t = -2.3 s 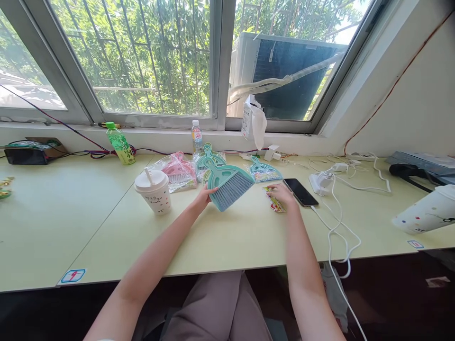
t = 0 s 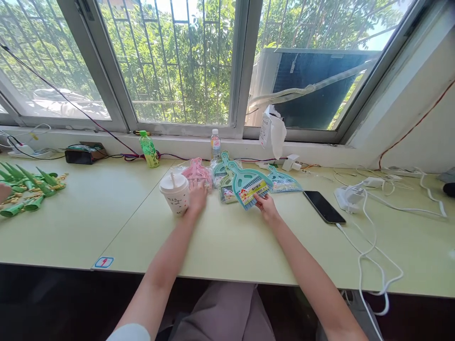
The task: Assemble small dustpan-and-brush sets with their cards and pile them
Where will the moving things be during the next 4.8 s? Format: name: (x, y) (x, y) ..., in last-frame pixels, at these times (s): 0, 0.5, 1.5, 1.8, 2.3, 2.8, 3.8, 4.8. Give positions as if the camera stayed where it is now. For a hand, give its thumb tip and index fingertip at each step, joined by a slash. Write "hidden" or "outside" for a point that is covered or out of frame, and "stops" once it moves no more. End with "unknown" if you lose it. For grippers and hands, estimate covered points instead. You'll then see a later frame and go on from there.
teal dustpan and brush set: (249, 185) (265, 177) (248, 196) (241, 194) (240, 188) (242, 193) (246, 187) (246, 186)
yellow printed label card: (253, 192) (269, 184) (252, 198) (245, 198) (245, 195) (246, 197) (247, 193) (247, 192)
clear plastic bag: (195, 176) (228, 178) (218, 177) (229, 174) (233, 174) (233, 178) hidden (236, 174)
left hand: (208, 186)/(207, 180) (225, 197)/(232, 193) (214, 185)/(215, 179) (228, 189)/(235, 182) (223, 179)/(230, 179) (228, 188)/(236, 190) unknown
right hand: (253, 193)/(257, 191) (267, 188)/(270, 186) (256, 200)/(257, 195) (247, 199)/(248, 194) (248, 196)/(250, 191) (246, 198)/(249, 197) (247, 195)/(250, 193) (247, 194)/(249, 194)

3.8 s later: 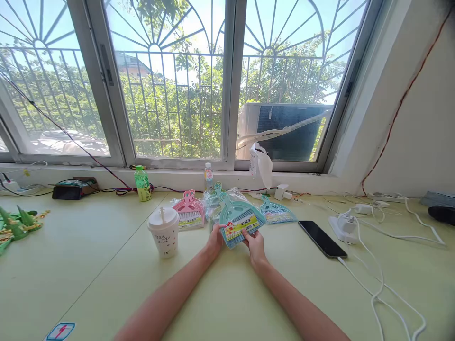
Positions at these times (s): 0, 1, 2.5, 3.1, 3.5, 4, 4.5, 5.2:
clear plastic bag: hidden (228, 206) (230, 205) (236, 202) (240, 200) (240, 202) (244, 203) (237, 201)
right hand: (242, 228)/(245, 227) (242, 227)/(244, 227) (249, 224)/(250, 223) (248, 225)/(251, 220) (247, 228)/(252, 221) (254, 220)/(253, 218) (259, 218)/(255, 217) (252, 220)/(250, 217)

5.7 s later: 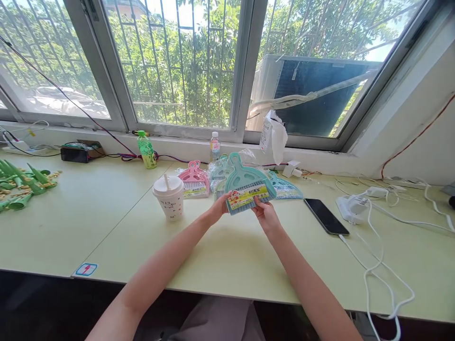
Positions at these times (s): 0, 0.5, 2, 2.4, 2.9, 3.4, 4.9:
teal dustpan and brush set: (247, 186) (247, 187) (248, 187) (235, 184) (233, 190) (230, 189) (249, 186)
yellow printed label card: (247, 197) (249, 197) (248, 198) (236, 191) (234, 195) (230, 194) (248, 196)
clear plastic bag: (245, 174) (244, 177) (247, 183) (235, 182) (233, 190) (230, 189) (249, 186)
left hand: (232, 190)/(237, 189) (239, 197)/(240, 192) (240, 197)/(237, 190) (224, 190)/(223, 185) (223, 195)/(225, 193) unknown
right hand: (254, 197)/(255, 193) (255, 196)/(256, 192) (264, 192)/(260, 192) (249, 202)/(249, 197) (250, 205)/(249, 211) (257, 203)/(252, 206) (265, 194)/(265, 187)

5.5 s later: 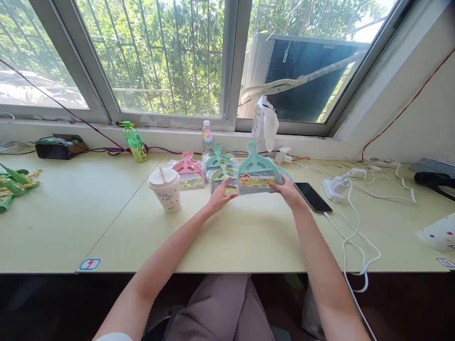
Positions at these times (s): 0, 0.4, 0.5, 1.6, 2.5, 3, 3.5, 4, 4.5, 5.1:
teal dustpan and brush set: (258, 172) (280, 171) (272, 170) (279, 172) stops
yellow printed label card: (257, 182) (282, 177) (273, 177) (276, 177) stops
clear plastic bag: (258, 172) (280, 171) (272, 170) (277, 172) stops
light green dustpan: (223, 179) (223, 179) (223, 179) (230, 174) (238, 183) (245, 195) (265, 170) (248, 178) (233, 192) (235, 202)
light green brush with grey bristles: (223, 181) (223, 181) (223, 181) (233, 175) (239, 185) (246, 195) (266, 173) (248, 181) (233, 194) (235, 205)
yellow printed label card: (227, 189) (227, 189) (227, 189) (234, 183) (247, 184) (257, 191) (277, 173) (262, 180) (280, 191) (320, 226)
clear plastic bag: (223, 180) (223, 180) (223, 180) (232, 173) (233, 180) (226, 196) (208, 185) (188, 172) stops
left hand: (237, 194)/(233, 180) (222, 193)/(224, 192) (223, 191)/(222, 183) (224, 184)/(222, 178) (215, 174)/(220, 176) (220, 180)/(220, 181) unknown
right hand: (270, 183)/(271, 173) (291, 178)/(292, 173) (279, 175)/(284, 168) (232, 199)/(230, 199) (250, 185)/(252, 177) (258, 192)/(254, 182) (273, 179)/(278, 174) (260, 183)/(262, 176) (279, 193)/(280, 190) (230, 189)/(235, 191)

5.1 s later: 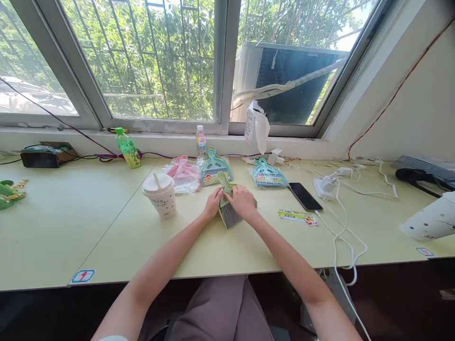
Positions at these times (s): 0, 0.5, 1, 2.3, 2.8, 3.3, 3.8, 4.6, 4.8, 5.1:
light green dustpan: (230, 206) (226, 198) (233, 209) (245, 216) (245, 212) (240, 201) (237, 198) stops
light green brush with grey bristles: (230, 208) (261, 187) (272, 218) (245, 218) (245, 214) (241, 202) (238, 199) stops
yellow printed label card: (297, 217) (297, 217) (297, 217) (297, 217) (297, 217) (297, 217) (274, 231) (262, 227) (236, 238) (238, 209)
left hand: (223, 189)/(228, 188) (214, 187)/(216, 191) (218, 194)/(214, 202) (223, 203)/(231, 202) (226, 202)/(233, 196) (234, 202)/(232, 191) (228, 195)/(229, 192) (228, 199)/(229, 189) (231, 197)/(232, 191) (233, 204)/(231, 190)
right hand: (225, 193)/(230, 194) (251, 180)/(249, 184) (264, 207)/(268, 206) (234, 207)/(236, 205) (234, 205)/(236, 203) (265, 199)/(267, 194) (272, 237)/(269, 216) (280, 224)/(270, 213) (258, 211)/(246, 207) (254, 197)/(244, 191)

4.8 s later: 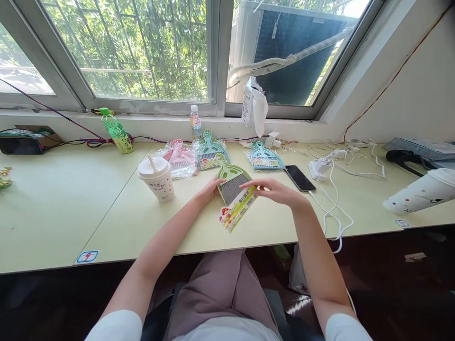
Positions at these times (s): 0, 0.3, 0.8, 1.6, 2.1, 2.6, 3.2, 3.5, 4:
light green dustpan: (233, 182) (232, 181) (225, 173) (228, 171) (232, 170) (250, 158) (238, 170) (235, 173) (232, 180)
light green brush with grey bristles: (233, 184) (233, 183) (226, 175) (229, 171) (233, 171) (251, 160) (240, 171) (236, 174) (233, 181)
yellow printed label card: (238, 207) (238, 188) (234, 180) (235, 176) (240, 173) (256, 166) (246, 171) (242, 174) (240, 178)
clear plastic bag: (179, 162) (179, 162) (179, 162) (179, 162) (182, 158) (190, 159) (196, 160) (193, 158) (191, 162)
left hand: (227, 180)/(228, 174) (230, 186)/(227, 173) (224, 182)/(221, 170) (225, 182)/(218, 168) (196, 164)/(194, 159) (199, 169)/(205, 169) (213, 179)/(215, 176) (204, 172)/(204, 168) (200, 168)/(199, 174)
right hand: (254, 191)/(243, 188) (250, 179)/(241, 174) (246, 175)/(242, 169) (238, 177)/(239, 172) (242, 175)/(244, 172) (257, 170)/(260, 168) (248, 174)/(251, 171) (245, 176)/(247, 172) (244, 180)/(244, 175)

